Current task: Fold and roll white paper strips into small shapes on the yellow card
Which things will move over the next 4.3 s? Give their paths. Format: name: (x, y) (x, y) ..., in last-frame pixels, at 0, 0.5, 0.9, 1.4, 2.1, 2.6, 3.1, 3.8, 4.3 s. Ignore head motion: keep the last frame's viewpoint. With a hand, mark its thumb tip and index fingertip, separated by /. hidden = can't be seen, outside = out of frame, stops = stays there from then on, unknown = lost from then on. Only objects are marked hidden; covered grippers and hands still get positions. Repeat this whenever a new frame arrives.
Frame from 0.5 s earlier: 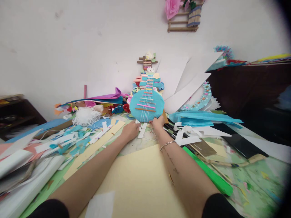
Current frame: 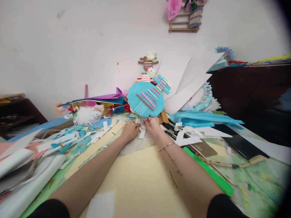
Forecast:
blue paper lute with colorful frets: (147, 98) (144, 103) (144, 103) (147, 103) (146, 103) (146, 103) (145, 101) (144, 106) (136, 109)
left hand: (137, 127)/(141, 125) (136, 124)/(139, 121) (134, 125)/(139, 122) (134, 120)/(135, 119) (138, 124)/(137, 123) (138, 124)/(139, 125) (142, 131)/(141, 125) (139, 127)/(140, 126) (110, 198)/(113, 172)
right hand: (147, 116)/(151, 116) (146, 119)/(151, 118) (146, 120)/(151, 118) (147, 121)/(152, 119) (147, 120)/(152, 119) (146, 120)/(151, 118) (150, 118)/(152, 116) (153, 120)/(154, 117) (148, 102)/(154, 95)

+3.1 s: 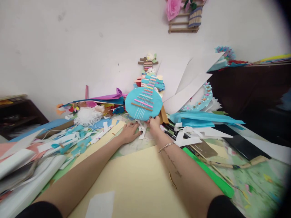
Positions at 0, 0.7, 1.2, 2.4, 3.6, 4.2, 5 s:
blue paper lute with colorful frets: (144, 102) (144, 106) (138, 109) (135, 112) stops
white tissue paper strip: (103, 205) (103, 205) (103, 205) (103, 205) (103, 205) (127, 178) (127, 168)
left hand: (141, 131)/(141, 126) (139, 127)/(140, 126) (109, 199)/(112, 173) (127, 160)/(136, 155) unknown
right hand: (150, 118)/(152, 116) (153, 121)/(154, 117) (148, 102)/(153, 95) (163, 76)/(157, 80) (133, 118)/(130, 120) (133, 198)/(128, 200) (138, 179)/(138, 179)

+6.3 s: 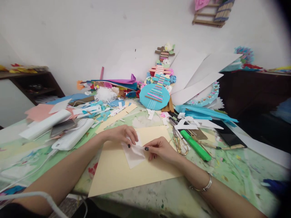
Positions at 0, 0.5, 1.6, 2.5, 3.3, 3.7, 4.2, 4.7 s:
white tissue paper strip: (138, 150) (147, 131) (146, 136) (147, 138) (142, 140) (144, 133) (146, 137) (146, 140)
left hand: (133, 146)/(136, 145) (142, 145)/(145, 122) (144, 144)/(146, 145) (143, 146)/(146, 147) (140, 127)/(138, 124) (140, 128)/(140, 126) (143, 142)/(146, 143) (142, 149)/(144, 151)
right hand: (145, 148)/(142, 150) (157, 131)/(156, 133) (154, 145)/(150, 147) (154, 144)/(149, 146) (147, 145)/(147, 145) (152, 140)/(150, 139) (157, 149)/(149, 142) (155, 148)/(150, 150)

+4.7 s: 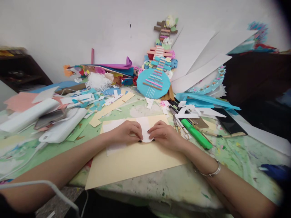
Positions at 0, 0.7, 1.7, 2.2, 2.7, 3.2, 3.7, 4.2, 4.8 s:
left hand: (141, 139)/(144, 141) (141, 138)/(145, 141) (140, 139)/(143, 141) (140, 139)/(141, 140) (141, 140)/(142, 141) (140, 140)/(140, 141) (140, 139)/(140, 141) (139, 139)/(138, 140) (136, 136)/(139, 137)
right hand: (155, 137)/(150, 140) (154, 137)/(147, 138) (154, 140)/(151, 144) (155, 140)/(150, 144) (153, 140)/(146, 145) stops

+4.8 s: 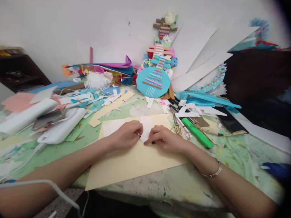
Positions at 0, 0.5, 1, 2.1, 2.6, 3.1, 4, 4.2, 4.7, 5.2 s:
left hand: (137, 135)/(140, 137) (143, 148)/(146, 148) (147, 156)/(151, 146) (146, 155)/(150, 147) (145, 142)/(151, 144) (147, 149)/(152, 145) (145, 141)/(153, 141) (146, 137)/(149, 136) (146, 138)/(146, 137) (147, 139)/(146, 138)
right hand: (156, 140)/(145, 146) (159, 139)/(149, 144) (156, 136)/(153, 133) (154, 135)/(151, 131) (155, 135)/(152, 137) (154, 136)/(154, 135) (158, 137)/(151, 141) (159, 139)/(152, 142) stops

